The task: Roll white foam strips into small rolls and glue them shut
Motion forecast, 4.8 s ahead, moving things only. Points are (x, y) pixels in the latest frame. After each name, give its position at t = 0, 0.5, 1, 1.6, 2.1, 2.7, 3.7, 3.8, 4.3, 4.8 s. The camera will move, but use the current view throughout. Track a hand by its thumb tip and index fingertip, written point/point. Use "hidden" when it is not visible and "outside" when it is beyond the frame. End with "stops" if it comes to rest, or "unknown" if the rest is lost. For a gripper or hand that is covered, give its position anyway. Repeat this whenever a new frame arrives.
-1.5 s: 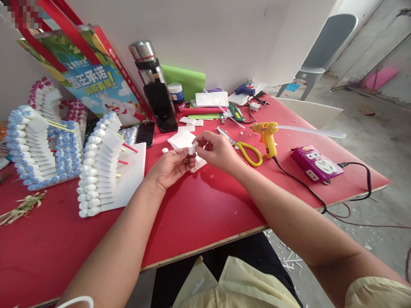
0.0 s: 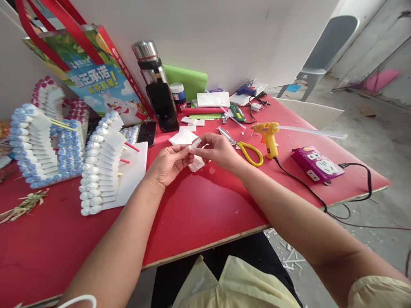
white foam strip roll: (195, 144) (196, 145) (195, 144) (193, 146) (192, 146) (191, 146) (192, 145) (192, 144) (178, 144) (191, 145)
left hand: (191, 149)/(193, 147) (194, 149)/(195, 147) (194, 147)/(193, 142) (195, 147)/(194, 144) (194, 147)/(192, 145) (195, 149)/(194, 146) (195, 147)/(194, 143) (196, 148)/(194, 144) (176, 137)/(174, 146) (189, 144)/(188, 145)
right hand: (189, 153)/(197, 149) (197, 148)/(199, 149) (196, 147)/(195, 150) (195, 145)/(196, 150) (197, 147)/(196, 153) (197, 148)/(196, 152) (197, 147)/(196, 151) (196, 147)/(196, 152) (198, 136)/(202, 151) (196, 139)/(198, 149)

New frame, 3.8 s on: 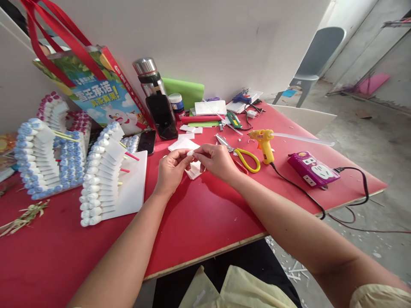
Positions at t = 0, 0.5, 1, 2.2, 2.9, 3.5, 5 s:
white foam strip roll: (191, 153) (177, 153) (190, 153) (193, 154) (190, 154) (188, 154) (178, 149)
yellow hot glue gun: (264, 140) (264, 140) (264, 140) (264, 140) (264, 140) (272, 133) (214, 146)
left hand: (194, 157)/(193, 153) (175, 147)/(173, 155) (188, 153)/(187, 154) (195, 157)/(193, 153) (192, 156)/(191, 153) (189, 156)/(191, 153) (181, 153)/(181, 144)
right hand: (195, 156)/(195, 160) (196, 145)/(201, 159) (194, 148)/(197, 158) (196, 141)/(200, 156) (243, 164)/(257, 177) (263, 142)/(264, 145) (208, 152)/(213, 166)

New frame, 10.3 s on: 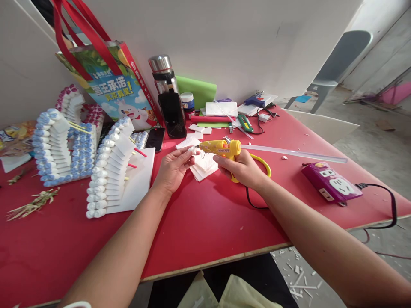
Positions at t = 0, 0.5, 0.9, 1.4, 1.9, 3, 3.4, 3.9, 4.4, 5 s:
yellow hot glue gun: (226, 151) (224, 153) (225, 152) (223, 153) (223, 153) (228, 148) (264, 138) (278, 145) (276, 147) (276, 149)
right hand: (215, 157)/(225, 170) (213, 159)/(224, 171) (214, 158)/(226, 171) (213, 159)/(224, 170) (213, 159)/(225, 171) (218, 153)/(228, 168) (249, 140)/(253, 155) (266, 147)/(278, 159) (278, 167)/(283, 167) (203, 148)/(197, 145)

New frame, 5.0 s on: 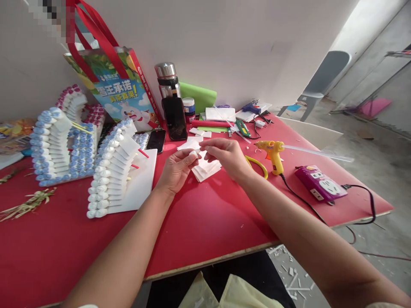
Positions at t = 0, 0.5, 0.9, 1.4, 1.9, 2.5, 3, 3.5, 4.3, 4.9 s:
left hand: (197, 154)/(197, 152) (199, 155)/(199, 152) (200, 155)/(201, 152) (200, 155)/(200, 153) (202, 156)/(199, 153) (204, 159)/(197, 156) (203, 159)/(197, 159) (203, 160)/(196, 159) (203, 160)/(198, 159) (205, 162)/(198, 161)
right hand: (207, 149)/(201, 146) (208, 157)/(201, 153) (208, 158)/(200, 153) (209, 158)/(199, 154) (209, 160)/(197, 155) (207, 161)/(198, 156) (205, 161)/(198, 158) (206, 161)/(198, 158) (205, 161)/(199, 161) (204, 160)/(201, 165)

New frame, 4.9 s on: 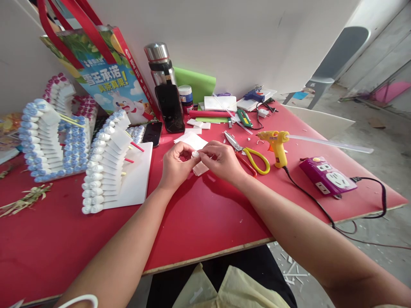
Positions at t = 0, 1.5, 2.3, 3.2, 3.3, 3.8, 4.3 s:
left hand: (201, 155)/(195, 155) (189, 145)/(190, 152) (199, 152)/(199, 146) (200, 153)/(203, 148) (199, 152)/(202, 148) (192, 149)/(198, 145) (197, 152)/(202, 147)
right hand: (200, 154)/(197, 159) (200, 154)/(198, 147) (203, 152)/(202, 151) (205, 150)/(205, 154) (205, 149)/(205, 154) (255, 154)/(262, 161) (275, 158)/(279, 157)

